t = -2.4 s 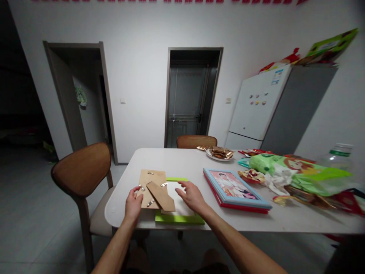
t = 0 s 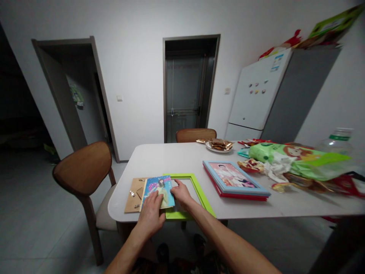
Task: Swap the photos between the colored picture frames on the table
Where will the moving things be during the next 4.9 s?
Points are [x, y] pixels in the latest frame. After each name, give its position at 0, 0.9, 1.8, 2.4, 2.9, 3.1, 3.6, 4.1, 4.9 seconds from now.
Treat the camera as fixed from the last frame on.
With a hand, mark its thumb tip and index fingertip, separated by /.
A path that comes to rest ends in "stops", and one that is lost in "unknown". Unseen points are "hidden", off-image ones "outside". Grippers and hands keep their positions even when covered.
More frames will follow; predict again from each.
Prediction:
brown backing board with stand: [139, 195] [139, 195] [139, 195] [140, 194] [165, 190] [183, 193] stops
photo of woman in yellow dress: [159, 193] [190, 189] [184, 193] [181, 188] [181, 188] hidden hidden hidden hidden
left hand: [161, 213]/[163, 195] [175, 200]/[173, 188] [181, 213]/[181, 203] [137, 223]/[139, 204] [167, 209]/[169, 197] [181, 211]/[182, 203] [182, 211]/[182, 208] [185, 221]/[182, 211] [183, 220]/[181, 205]

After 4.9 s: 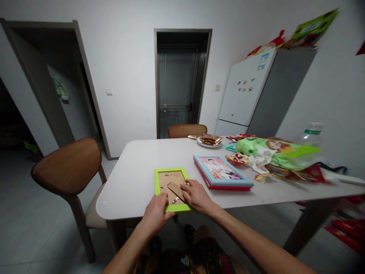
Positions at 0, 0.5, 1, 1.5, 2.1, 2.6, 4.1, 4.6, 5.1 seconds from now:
green picture frame: [173, 190] [174, 189] [174, 190] [173, 191] [173, 196] [176, 196] [223, 167] [174, 160] [167, 158]
brown backing board with stand: [173, 187] [174, 186] [173, 188] [172, 188] [173, 196] [175, 194] hidden hidden hidden
photo of woman in yellow dress: hidden hidden hidden hidden hidden hidden [225, 164] [175, 159] [166, 156]
blue picture frame with photo: [221, 170] [221, 170] [221, 170] [221, 170] [221, 170] [221, 170] [221, 170] [178, 173] [168, 169]
red picture frame: [224, 188] [224, 188] [224, 188] [224, 188] [224, 188] [224, 188] [224, 188] [177, 178] [168, 174]
left hand: [173, 214]/[171, 200] [173, 213]/[171, 197] [171, 216]/[170, 200] [171, 216]/[171, 201] [169, 225]/[167, 204] [172, 227]/[174, 210] [214, 174]/[210, 170] unknown
right hand: [184, 192]/[181, 189] [180, 206]/[174, 204] [166, 192]/[163, 192] [166, 192]/[163, 191] [167, 177]/[169, 177] [172, 170]/[173, 175] [237, 169]/[235, 172] [186, 165]/[186, 168] [182, 158]/[182, 155]

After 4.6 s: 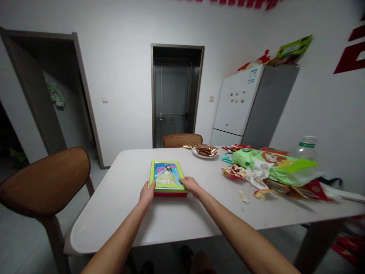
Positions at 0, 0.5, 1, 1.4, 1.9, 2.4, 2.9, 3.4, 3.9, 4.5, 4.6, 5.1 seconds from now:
green picture frame: [167, 175] [158, 172] [155, 187] [155, 187] [155, 187] [156, 174] [154, 187] [175, 226] [162, 230] [162, 230] [163, 229] [159, 229]
brown backing board with stand: hidden hidden hidden hidden hidden hidden hidden [178, 219] [164, 224] [163, 225] [164, 224] [162, 222]
photo of woman in yellow dress: [167, 174] [158, 172] [154, 186] [154, 186] [154, 186] [155, 173] [154, 186] hidden hidden hidden hidden hidden
blue picture frame with photo: [169, 191] [158, 187] [157, 180] [155, 175] stops
red picture frame: [170, 194] [159, 190] [142, 205] stops
right hand: [180, 180]/[179, 184] [175, 172]/[176, 168] [163, 170]/[169, 141] [165, 165]/[160, 163] [165, 157]/[162, 177] [156, 189]/[155, 181] [157, 205]/[155, 196] [199, 223]/[199, 201] [182, 228]/[177, 212] [184, 224]/[181, 216] [183, 223]/[180, 212] [176, 212]/[174, 210]

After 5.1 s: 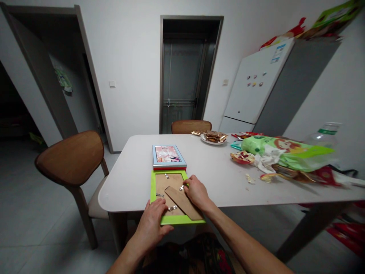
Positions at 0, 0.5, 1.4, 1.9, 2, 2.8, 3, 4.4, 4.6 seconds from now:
green picture frame: [173, 196] [172, 197] [172, 196] [173, 197] [173, 196] [172, 191] [171, 191] [178, 193] [179, 192]
brown backing board with stand: [173, 194] [171, 194] [170, 194] [172, 195] [172, 194] [172, 188] [171, 189] [132, 192] [128, 191]
left hand: [170, 230]/[169, 210] [170, 231]/[168, 213] [169, 231]/[168, 213] [170, 229]/[168, 213] [170, 229]/[168, 213] [167, 222]/[168, 207] [168, 219]/[167, 202] [146, 193]/[144, 180] [183, 208]/[179, 187]
right hand: [186, 186]/[184, 185] [162, 192]/[162, 192] [169, 176]/[169, 178] [168, 177]/[169, 178] [168, 177]/[168, 178] [174, 203]/[172, 197] [178, 200]/[173, 189] [193, 187]/[192, 173] [189, 184]/[192, 170]

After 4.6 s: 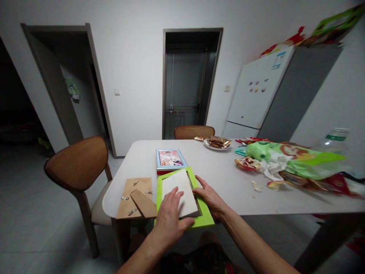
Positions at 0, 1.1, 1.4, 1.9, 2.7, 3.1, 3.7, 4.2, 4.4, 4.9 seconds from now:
photo of woman in yellow dress: [180, 194] [154, 198] [155, 199] [153, 197] [187, 190] [184, 197] [183, 198] [179, 198] stops
left hand: [186, 215]/[182, 193] [139, 206]/[138, 197] [141, 212]/[138, 201] [152, 215]/[162, 202] [168, 201]/[162, 189] [178, 227]/[175, 204] [176, 232]/[177, 210] [176, 229]/[178, 212] [177, 232]/[181, 212] [130, 221]/[133, 202]
right hand: [192, 190]/[195, 176] [199, 191]/[198, 183] [199, 192]/[198, 184] [198, 193]/[198, 185] [197, 184]/[193, 178] [192, 188]/[185, 183] [191, 187]/[186, 182] [188, 190]/[190, 186] [188, 190]/[189, 183] [147, 210]/[148, 199]

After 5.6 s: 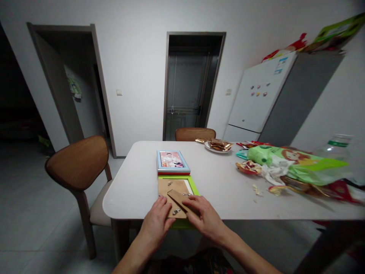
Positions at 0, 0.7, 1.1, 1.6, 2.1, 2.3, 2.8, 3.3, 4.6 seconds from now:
green picture frame: [180, 199] [186, 201] [187, 202] [185, 202] [184, 203] stops
brown backing board with stand: [173, 197] [182, 199] stops
left hand: [171, 218]/[172, 205] [180, 231]/[177, 211] [178, 233]/[177, 210] [179, 232]/[176, 208] [179, 233]/[177, 210] [178, 232]/[177, 209] [178, 233]/[177, 215] [177, 232]/[177, 218] [181, 239]/[183, 218]
right hand: [188, 213]/[181, 204] [195, 216]/[189, 206] [195, 196]/[192, 197] [194, 196]/[190, 198] [191, 204]/[186, 198] [185, 219]/[180, 217] [183, 213]/[176, 207] [170, 205]/[168, 208] [180, 177]/[179, 180]

